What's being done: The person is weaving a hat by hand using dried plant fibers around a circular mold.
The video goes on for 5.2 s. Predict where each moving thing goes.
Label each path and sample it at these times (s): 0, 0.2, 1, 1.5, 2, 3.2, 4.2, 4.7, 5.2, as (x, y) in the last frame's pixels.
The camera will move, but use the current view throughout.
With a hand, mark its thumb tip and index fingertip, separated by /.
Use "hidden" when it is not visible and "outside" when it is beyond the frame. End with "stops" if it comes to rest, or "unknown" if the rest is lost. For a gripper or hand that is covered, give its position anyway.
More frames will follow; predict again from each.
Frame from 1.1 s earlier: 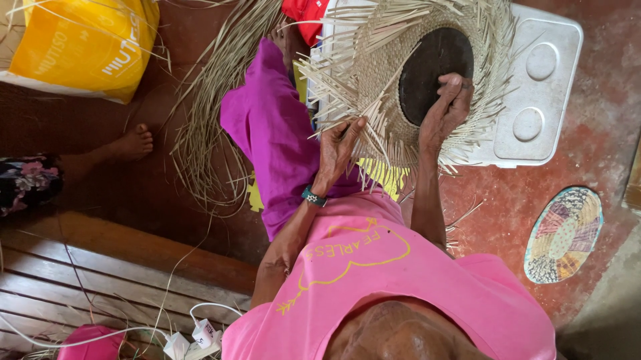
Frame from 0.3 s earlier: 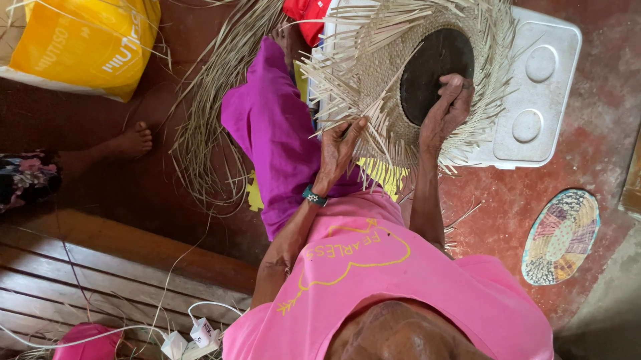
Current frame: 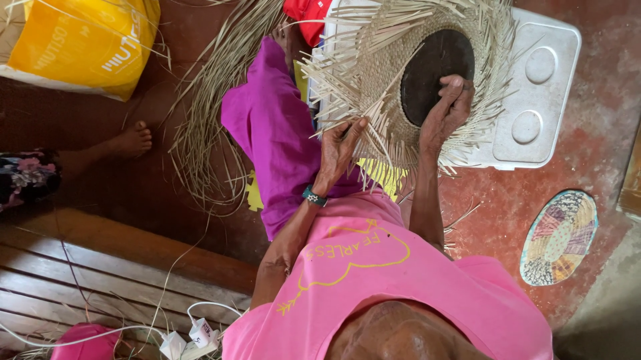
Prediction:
partly woven straw hat on a dark round mold: (423, 80) (423, 79) (426, 77) (426, 76) (427, 75) (425, 77) (424, 83) (427, 84) (435, 81)
right hand: (461, 82)/(442, 82) (461, 82)/(442, 82) (464, 81)/(446, 80) (464, 80)/(445, 81) (466, 81)/(445, 80) (463, 82)/(444, 81) (505, 105)/(524, 94) (356, 114)/(359, 109) (362, 115)/(364, 112)

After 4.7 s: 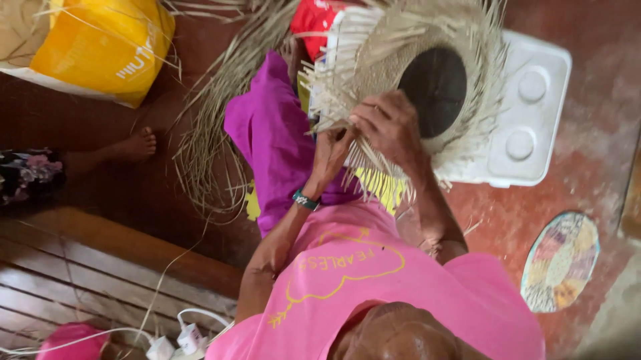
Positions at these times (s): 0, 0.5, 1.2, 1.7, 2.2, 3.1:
right hand: (351, 115)/(354, 111) (357, 117)/(359, 115) (354, 121)/(356, 120) (358, 119)/(354, 116) (373, 116)/(378, 118) (358, 123)/(361, 123)

